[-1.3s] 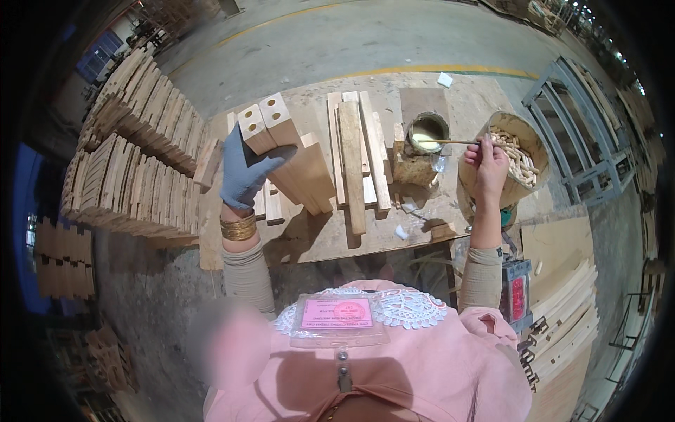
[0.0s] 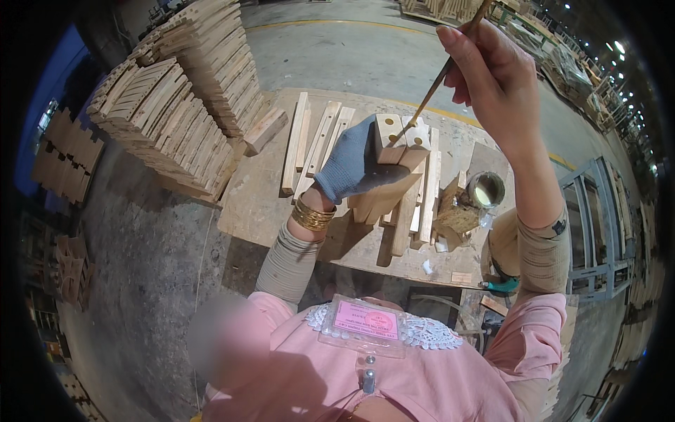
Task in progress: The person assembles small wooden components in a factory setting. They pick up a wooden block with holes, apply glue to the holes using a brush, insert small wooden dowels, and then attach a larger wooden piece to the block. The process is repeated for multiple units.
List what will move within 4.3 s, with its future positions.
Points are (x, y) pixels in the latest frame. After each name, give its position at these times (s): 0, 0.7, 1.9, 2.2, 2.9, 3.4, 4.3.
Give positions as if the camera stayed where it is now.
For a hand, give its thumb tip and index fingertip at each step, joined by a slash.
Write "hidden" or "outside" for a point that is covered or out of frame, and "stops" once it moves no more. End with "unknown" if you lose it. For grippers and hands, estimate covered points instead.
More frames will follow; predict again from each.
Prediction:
thin wooden glue brush: (443, 73) (486, 82) (543, 111) (502, 174) (544, 139) (454, 63) (537, 114)
right hand: (445, 33)/(447, 51) (490, 49)/(482, 64) (549, 92)/(538, 97) (500, 166)/(502, 170) (568, 132)/(554, 134) (456, 33)/(449, 49) (542, 97)/(536, 104)

